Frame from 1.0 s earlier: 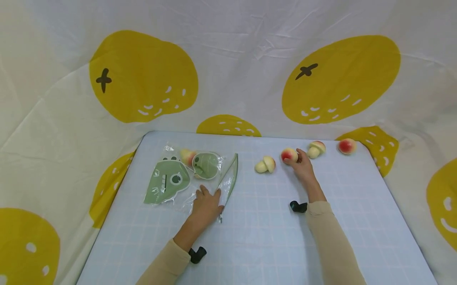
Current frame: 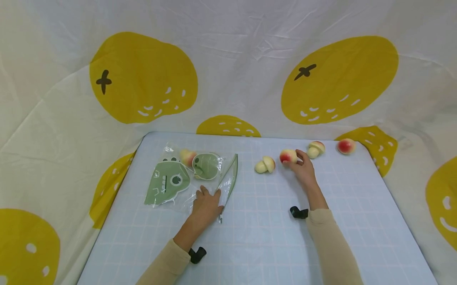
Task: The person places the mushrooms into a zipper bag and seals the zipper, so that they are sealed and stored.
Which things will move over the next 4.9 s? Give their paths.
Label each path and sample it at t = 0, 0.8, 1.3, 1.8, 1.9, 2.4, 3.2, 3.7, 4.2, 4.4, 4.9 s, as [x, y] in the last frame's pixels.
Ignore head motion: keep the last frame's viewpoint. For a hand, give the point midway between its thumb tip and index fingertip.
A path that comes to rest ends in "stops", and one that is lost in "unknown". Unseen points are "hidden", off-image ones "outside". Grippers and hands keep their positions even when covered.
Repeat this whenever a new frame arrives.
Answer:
cream toy mushroom with red-tipped cap: [288, 157] [277, 166] [260, 172] [243, 178] [239, 179] [231, 179] [227, 178] [226, 178] [225, 176] [224, 176] [218, 173]
right hand: [292, 156] [280, 165] [263, 172] [243, 178] [240, 179] [229, 178] [234, 183] [235, 182] [232, 180] [230, 179] [229, 172]

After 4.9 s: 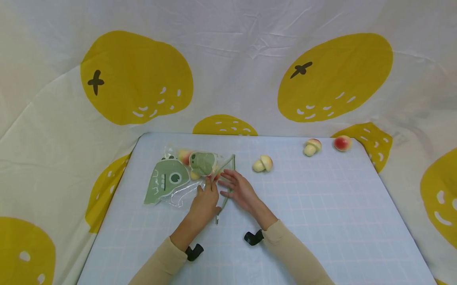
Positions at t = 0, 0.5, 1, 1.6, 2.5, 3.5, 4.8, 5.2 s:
left hand: [215, 197] [216, 198] [217, 199] [219, 205] stops
right hand: [227, 172] [226, 170] [228, 170] [239, 174] [272, 169] [269, 163] [265, 160] [265, 161]

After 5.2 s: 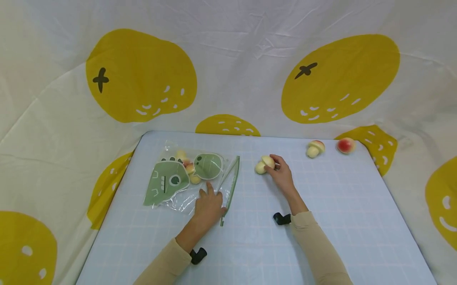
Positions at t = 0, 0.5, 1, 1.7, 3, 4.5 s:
cream toy mushroom with red-tipped cap: [265, 165] [265, 167] [260, 172] [244, 177] [230, 181] [217, 173]
right hand: [268, 161] [268, 163] [262, 168] [245, 173] [232, 176] [227, 176]

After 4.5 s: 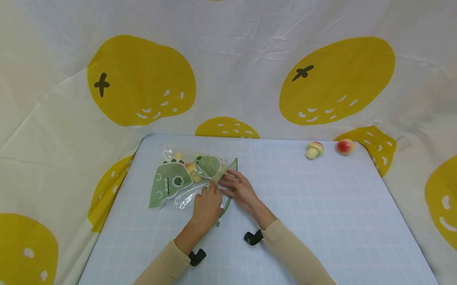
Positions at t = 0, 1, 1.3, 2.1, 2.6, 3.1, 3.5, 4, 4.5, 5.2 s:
cream toy mushroom with red-tipped cap: [314, 150] [314, 150] [314, 150] [314, 150] [314, 150] [314, 150] [315, 149] [313, 151] [310, 152] [297, 161]
right hand: [226, 177] [231, 178] [241, 176] [286, 168] [319, 158] [323, 148] [319, 147] [318, 150] [314, 152] [300, 161]

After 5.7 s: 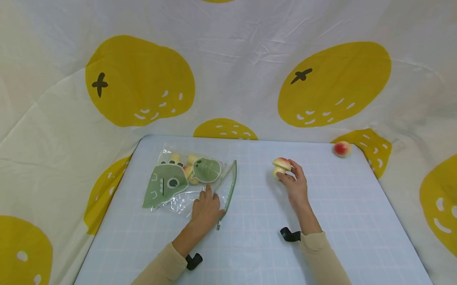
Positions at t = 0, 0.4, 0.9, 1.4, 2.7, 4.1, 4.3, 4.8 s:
cream toy mushroom with red-tipped cap: [281, 167] [260, 173] [237, 182] [228, 182] [223, 182] hidden hidden hidden
right hand: [284, 168] [262, 173] [237, 181] [227, 181] [230, 186] [218, 182] [218, 182] [229, 182]

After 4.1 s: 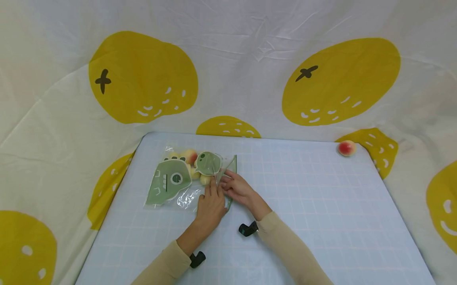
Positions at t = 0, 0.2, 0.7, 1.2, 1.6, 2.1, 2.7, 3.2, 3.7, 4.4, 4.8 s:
right hand: [220, 180] [220, 180] [232, 180] [264, 172] [305, 166] [342, 154] [355, 148] [355, 148] [356, 148] [347, 148] [347, 149]

